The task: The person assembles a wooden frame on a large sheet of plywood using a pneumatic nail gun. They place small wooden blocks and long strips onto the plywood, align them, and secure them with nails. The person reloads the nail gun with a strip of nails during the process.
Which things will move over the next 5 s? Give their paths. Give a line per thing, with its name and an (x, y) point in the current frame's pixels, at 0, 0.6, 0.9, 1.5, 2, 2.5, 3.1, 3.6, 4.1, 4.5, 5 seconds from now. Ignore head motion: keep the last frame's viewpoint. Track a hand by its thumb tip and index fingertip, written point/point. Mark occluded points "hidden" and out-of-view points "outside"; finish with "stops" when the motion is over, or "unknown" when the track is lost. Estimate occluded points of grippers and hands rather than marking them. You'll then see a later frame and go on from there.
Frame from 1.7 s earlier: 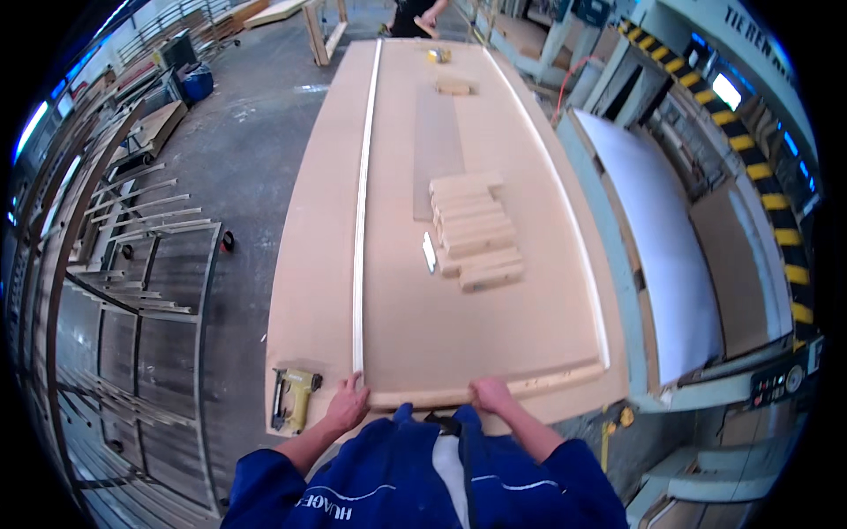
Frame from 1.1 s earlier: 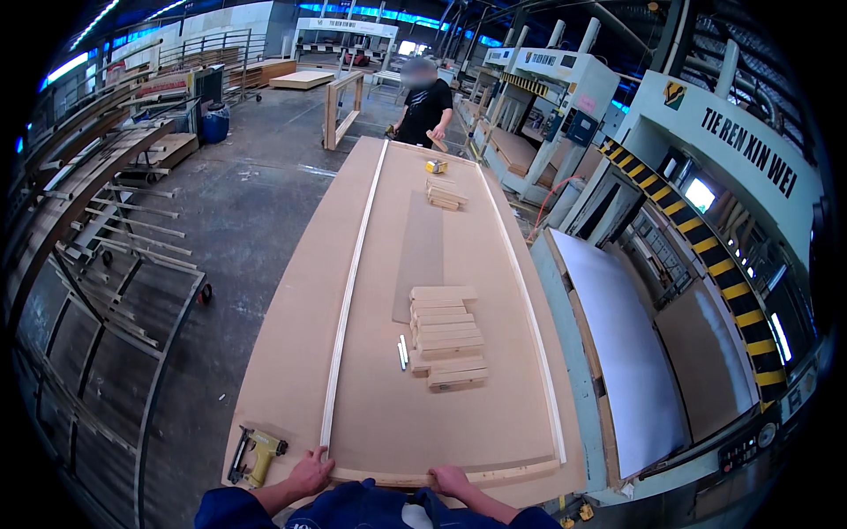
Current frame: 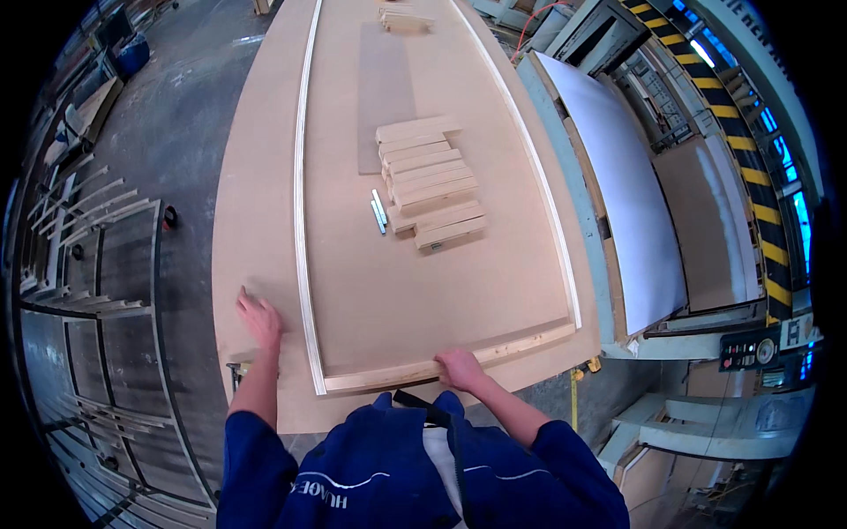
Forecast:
short wooden block: hidden hidden hidden (423, 145) (414, 177) (410, 305) (411, 315) (382, 356) (373, 395) (364, 356) (368, 356)
short wooden block: hidden hidden hidden hidden (414, 164) (411, 289) (417, 276) stops
left hand: (264, 302)/(243, 291) (266, 298)/(246, 292) (268, 299)/(248, 291) (268, 301)/(247, 293) (267, 298)/(246, 292) (269, 295)/(248, 288) (361, 319)/(345, 300) (355, 317)/(370, 305) (379, 346)/(397, 351) (324, 406)/(317, 398) (341, 398)/(321, 377)
right hand: (442, 375)/(437, 362) (408, 175)/(434, 144) (391, 169)/(417, 132) (396, 171)/(389, 152) (470, 165)/(471, 162) (450, 287)/(444, 302) (460, 308)/(460, 300) (400, 357)/(383, 347) (381, 405)/(360, 379) (389, 360)/(386, 340) (399, 358)/(388, 339)

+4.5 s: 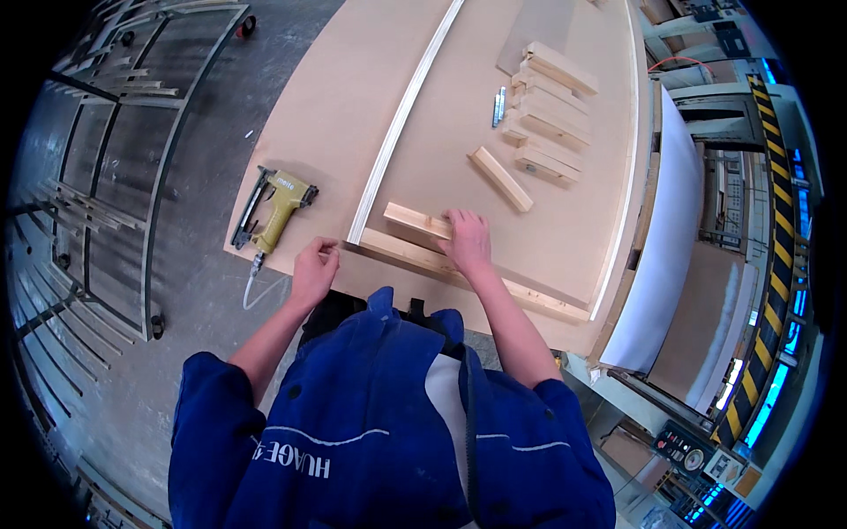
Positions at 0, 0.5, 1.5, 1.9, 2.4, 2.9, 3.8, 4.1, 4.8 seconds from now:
yellow pneumatic nail gun: (275, 205) (275, 205) (275, 205) (275, 205) (275, 205) (275, 205) (278, 199) (306, 251) (339, 255)
short wooden block: (418, 222) (412, 227) (413, 236) stops
left hand: (340, 256)/(336, 245) (363, 256)/(355, 224) (359, 250)/(366, 214) (354, 246)/(376, 206) (353, 248)/(379, 210) (351, 240)/(372, 209) (280, 220)/(266, 187) (318, 265)/(311, 253) (348, 269)/(339, 260)
right hand: (436, 241)/(446, 219) (439, 245)/(437, 221) (452, 279)/(463, 232) (473, 283)/(469, 264) (468, 279)/(465, 259) (470, 280)/(467, 262) (363, 250)/(357, 207) stops

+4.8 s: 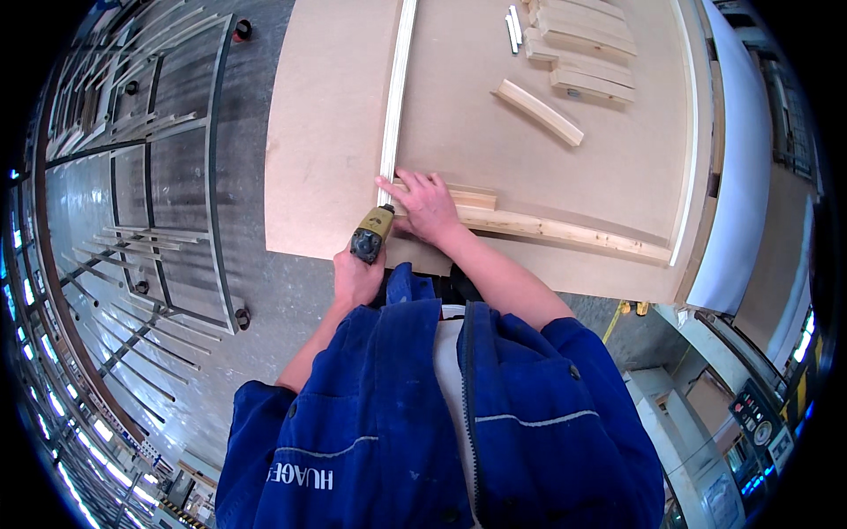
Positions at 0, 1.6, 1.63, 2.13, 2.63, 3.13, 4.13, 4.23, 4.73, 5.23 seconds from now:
yellow pneumatic nail gun: (372, 234) (366, 215) (365, 214) (364, 217) (375, 218) (385, 209) (333, 262) (323, 277) (357, 287) (394, 297)
left hand: (382, 247)/(374, 238) (379, 229)/(373, 219) (379, 229)/(373, 219) (376, 232)/(368, 223) (365, 228)/(370, 215) (374, 223)/(380, 208) (338, 286)/(336, 274) (323, 305)/(321, 296) (328, 310)/(321, 310) (408, 314)/(393, 313)
right hand: (400, 224)/(379, 179) (462, 228)/(462, 185) (462, 228)/(462, 185) (461, 229)/(463, 183) (461, 202)/(464, 184) (459, 200)/(463, 187) (449, 202)/(462, 183) (452, 202)/(465, 181) (546, 269)/(559, 253) (522, 343)/(523, 342)

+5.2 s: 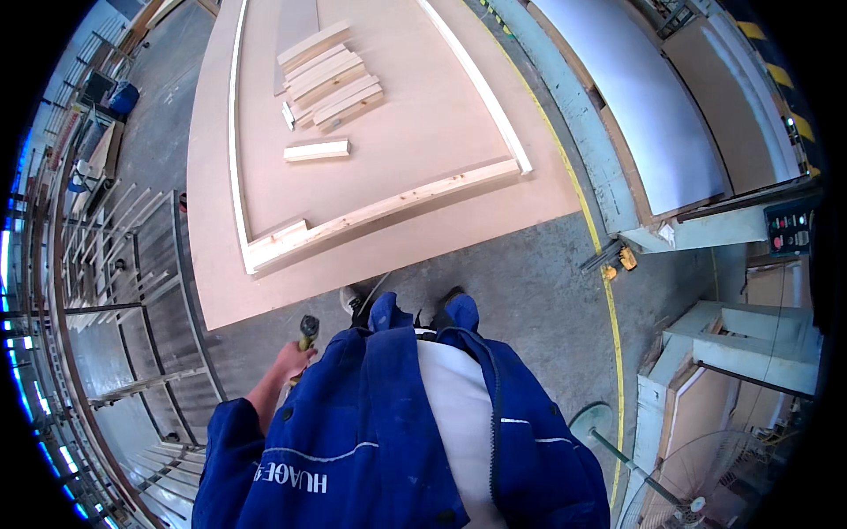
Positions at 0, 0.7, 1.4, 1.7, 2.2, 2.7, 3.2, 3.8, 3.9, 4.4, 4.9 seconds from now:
yellow pneumatic nail gun: (306, 337) (302, 225) (302, 213) (299, 209) (299, 209) (299, 209) (299, 209) (301, 202) (309, 180) (452, 206) (448, 211)
short wooden block: (316, 151) (316, 151) (316, 151) (333, 144) (440, 150) (481, 162) (490, 170) stops
left hand: (314, 344)/(305, 349) (311, 233)/(295, 224) (310, 190)/(300, 174) (315, 160)/(314, 141) (413, 164)/(416, 157) (450, 176)/(456, 165) (453, 181)/(453, 165) (307, 214)/(294, 199) (315, 198)/(303, 188) (462, 215)/(463, 230) (463, 220)/(456, 230)
right hand: (492, 361)/(496, 361) (550, 242)/(554, 230) (529, 204)/(532, 170) (538, 203)/(531, 177) (537, 193)/(527, 177) (524, 191)/(515, 172) (533, 189)/(512, 157) (531, 191)/(513, 161) (531, 193)/(514, 162) (523, 192)/(514, 154) (520, 195)/(504, 156)

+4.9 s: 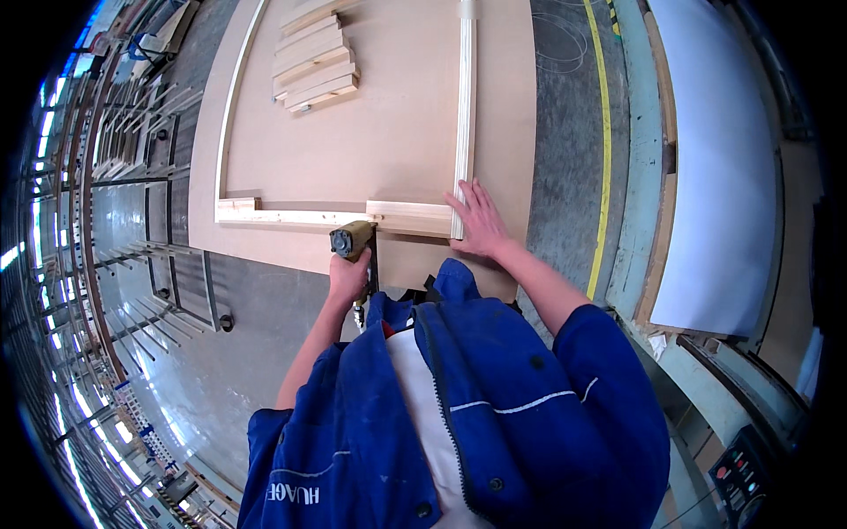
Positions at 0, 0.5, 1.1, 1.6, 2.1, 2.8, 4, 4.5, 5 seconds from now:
yellow pneumatic nail gun: (353, 241) (354, 247) (384, 246) (432, 241) (431, 247) (430, 228) (362, 224) (375, 223) (394, 222)
left hand: (369, 252)/(365, 256) (371, 255)/(367, 256) (393, 262)/(389, 264) (440, 257)/(432, 259) (440, 260)/(433, 260) (440, 240)/(433, 239) (348, 228)/(358, 215) (368, 230)/(372, 221) (384, 233)/(386, 221)
right hand: (454, 242)/(449, 194) (451, 244)/(446, 197) (449, 241)/(444, 197) (449, 242)/(444, 196) (449, 241)/(442, 195) (449, 242)/(442, 196) (431, 215)/(434, 201) (434, 214)/(435, 200) (440, 227)/(441, 193)

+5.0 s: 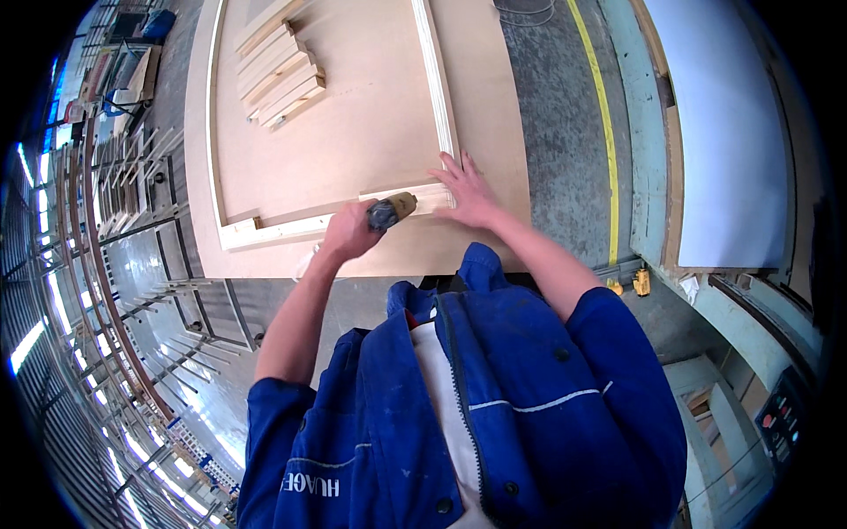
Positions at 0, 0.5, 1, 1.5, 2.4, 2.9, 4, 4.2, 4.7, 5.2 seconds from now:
yellow pneumatic nail gun: (389, 212) (425, 226) (417, 241) (389, 368) (361, 363) (287, 321) (209, 257) stops
short wooden block: (240, 227) (240, 227) (240, 227) (240, 227) (240, 227) (240, 227) (240, 227) (240, 227) (238, 228) (204, 238)
short wooden block: (400, 192) (400, 192) (400, 192) (400, 192) (400, 192) (400, 192) (400, 192) (400, 192) (407, 197) (373, 200)
thick knotty pine rail: (318, 225) (318, 225) (318, 225) (318, 225) (318, 225) (318, 225) (318, 225) (266, 237) (261, 238) (253, 238)
long pale plywood strip: (213, 66) (213, 66) (213, 66) (213, 66) (213, 66) (213, 66) (213, 66) (147, 115) (172, 93) (172, 102)
long pale plywood strip: (425, 24) (425, 24) (425, 24) (425, 24) (425, 24) (425, 24) (425, 24) (425, 24) outside outside
left hand: (382, 224)/(381, 212) (435, 238)/(431, 232) (433, 252)/(422, 244) (409, 377)/(404, 383) (376, 365)/(374, 367) (297, 324)/(298, 324) (241, 248)/(230, 239) (250, 235)/(245, 234) (239, 234)/(245, 233) (209, 240)/(219, 236)
right hand: (439, 206)/(433, 170) (453, 217)/(436, 172) (451, 215)/(437, 172) (459, 195)/(448, 169) (478, 202)/(484, 171) (466, 223)/(475, 188) (354, 231)/(357, 200) (342, 228)/(337, 203) (333, 230)/(336, 215) (302, 242)/(304, 219)

